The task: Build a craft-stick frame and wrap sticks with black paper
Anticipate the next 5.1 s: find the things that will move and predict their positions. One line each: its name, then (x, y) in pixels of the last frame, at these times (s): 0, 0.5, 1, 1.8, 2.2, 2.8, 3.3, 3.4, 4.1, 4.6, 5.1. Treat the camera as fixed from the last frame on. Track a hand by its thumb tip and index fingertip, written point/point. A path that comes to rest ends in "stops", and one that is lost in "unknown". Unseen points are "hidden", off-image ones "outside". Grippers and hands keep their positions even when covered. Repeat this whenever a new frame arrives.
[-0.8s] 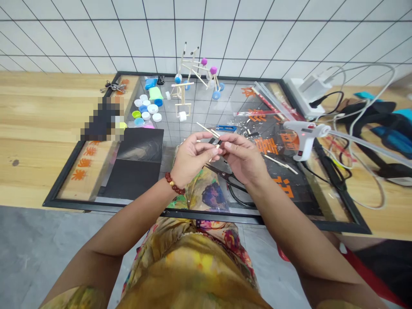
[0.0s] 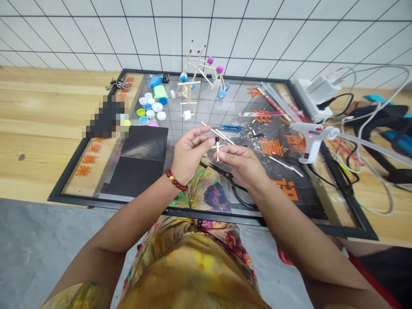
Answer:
left hand: (219, 139)/(210, 129) (224, 142)/(217, 137) (220, 141)/(216, 139) (222, 140)/(218, 141) (227, 146)/(222, 145) (227, 147)/(226, 148) (228, 146)/(221, 138) (226, 145)/(221, 136) (228, 148)/(226, 149) (223, 141)/(219, 140) (222, 143)/(223, 143)
right hand: (217, 154)/(216, 156) (218, 153)/(218, 157) (218, 153)/(215, 158) (222, 144)/(222, 146) (221, 144)/(222, 145) (224, 145)/(223, 142) (225, 146)/(226, 144) (223, 147)/(224, 140) (228, 143)/(225, 141) (216, 151)/(214, 153) (217, 153)/(218, 157)

